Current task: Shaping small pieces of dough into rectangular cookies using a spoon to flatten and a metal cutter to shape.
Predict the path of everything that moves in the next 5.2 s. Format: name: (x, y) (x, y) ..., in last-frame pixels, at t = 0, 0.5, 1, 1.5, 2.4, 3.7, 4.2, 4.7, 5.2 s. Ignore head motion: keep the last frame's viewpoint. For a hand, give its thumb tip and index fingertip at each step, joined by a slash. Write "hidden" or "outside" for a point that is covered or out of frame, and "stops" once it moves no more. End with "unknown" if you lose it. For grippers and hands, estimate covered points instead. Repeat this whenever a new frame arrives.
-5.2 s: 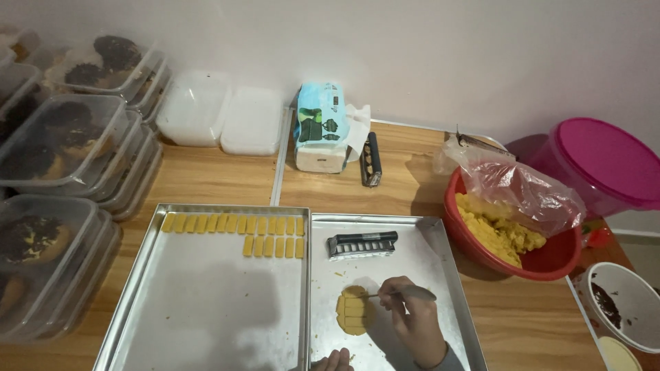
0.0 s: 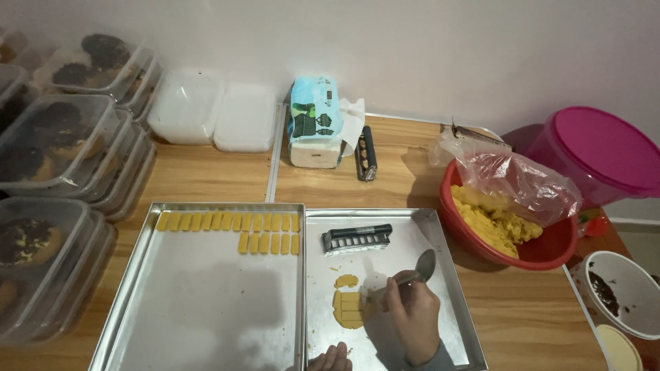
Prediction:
metal spoon: (405, 279) (409, 288) (412, 318) (404, 322) (395, 329) (392, 336) (390, 337) stops
right hand: (390, 281)/(390, 288) (391, 293)/(391, 298) (399, 314)/(390, 321) (387, 331)/(382, 338) (381, 328)/(374, 327) (371, 339)/(364, 335) (371, 333)/(365, 331) (371, 333)/(355, 335) (367, 329)/(354, 335)

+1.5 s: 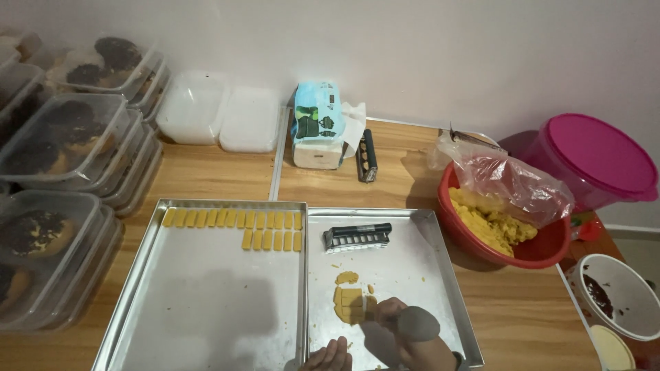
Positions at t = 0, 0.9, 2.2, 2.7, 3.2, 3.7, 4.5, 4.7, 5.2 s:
metal spoon: (404, 318) (397, 321) (394, 327) (392, 328) (391, 328) (389, 328) (398, 329) (391, 331) (385, 333)
left hand: (343, 360)/(348, 353) (349, 362)/(348, 349) (337, 362)/(347, 349) (345, 366)/(349, 351) (345, 356)/(347, 351) (329, 351)/(343, 346) (341, 365)/(346, 351) (333, 362)/(345, 350) (348, 367)/(348, 353)
right hand: (388, 327)/(383, 334) (383, 321)/(376, 320) (374, 330)/(367, 326) (373, 324)/(368, 322) (373, 325)/(358, 326) (370, 319)/(358, 325) (382, 334)/(376, 324) (381, 332)/(369, 330) (384, 332)/(365, 329)

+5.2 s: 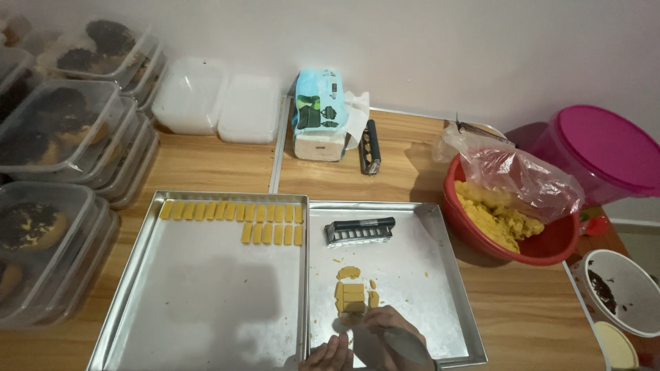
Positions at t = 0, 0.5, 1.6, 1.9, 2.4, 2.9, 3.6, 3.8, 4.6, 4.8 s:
metal spoon: (389, 333) (387, 332) (381, 327) (383, 325) (383, 321) (385, 322) (373, 311) (371, 310) (370, 305) (368, 302)
left hand: (350, 363)/(349, 350) (351, 362)/(349, 347) (348, 355)/(350, 342) (335, 354)/(345, 343) (354, 361)/(351, 347) (352, 355)/(348, 352) (354, 358)/(346, 359) (350, 358)/(347, 357) (354, 358)/(349, 353) (356, 359)/(347, 355)
right hand: (388, 332)/(368, 328) (386, 330)/(367, 324) (373, 324)/(361, 323) (376, 322)/(364, 320) (364, 330)/(360, 319) (370, 319)/(361, 320) (361, 316)/(361, 311) (360, 315)/(357, 306) (362, 308)/(358, 302) (357, 307)/(357, 298)

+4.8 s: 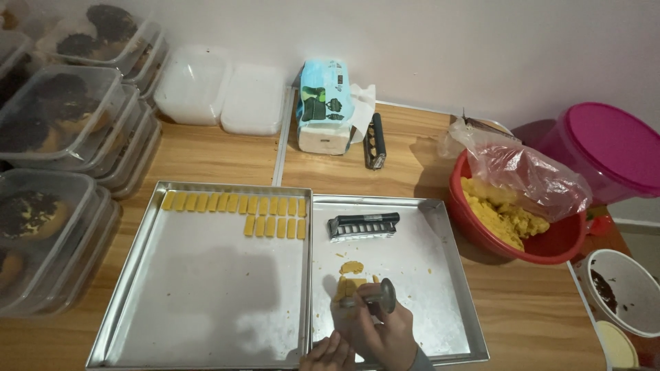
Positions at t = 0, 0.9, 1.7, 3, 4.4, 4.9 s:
metal spoon: (372, 299) (371, 301) (373, 292) (374, 283) (407, 270) (385, 258)
left hand: (357, 355)/(348, 350) (351, 351)/(344, 355) (351, 351)/(348, 356) (354, 346)/(346, 338) stops
right hand: (361, 304)/(361, 295) (355, 302)/(357, 301) (357, 294)/(359, 291) (361, 287)/(362, 279) (390, 272)/(389, 265) (377, 265)/(372, 257)

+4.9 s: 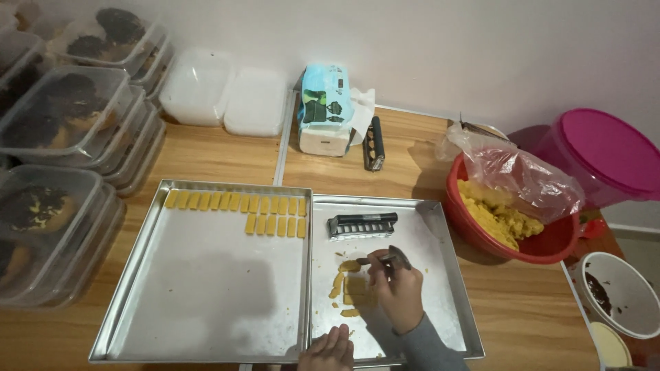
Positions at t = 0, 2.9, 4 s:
metal spoon: (385, 259) (420, 270) (424, 278)
oval yellow dough scrap: (350, 266) (320, 281) (320, 281)
left hand: (354, 360)/(347, 334) (344, 334)/(338, 311) (332, 295)/(335, 288)
right hand: (377, 265)/(372, 258) (420, 283)/(426, 291) (372, 309)/(365, 302)

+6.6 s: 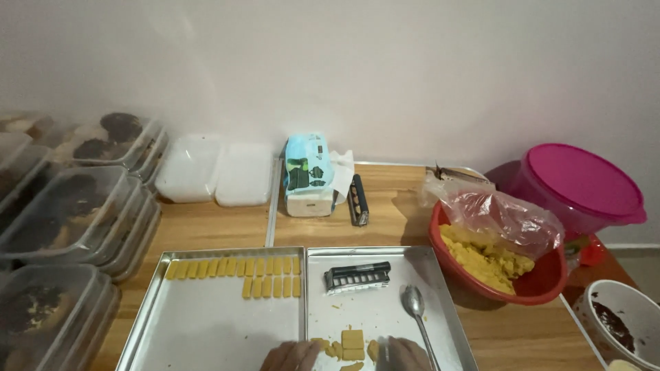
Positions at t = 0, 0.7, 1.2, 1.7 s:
left hand: outside/(327, 344) (334, 349)/(334, 344) (332, 351)/(336, 346) (333, 357)/(341, 344)
right hand: (377, 367)/(379, 348) (368, 364)/(372, 343) outside/(363, 360) outside/(366, 353)

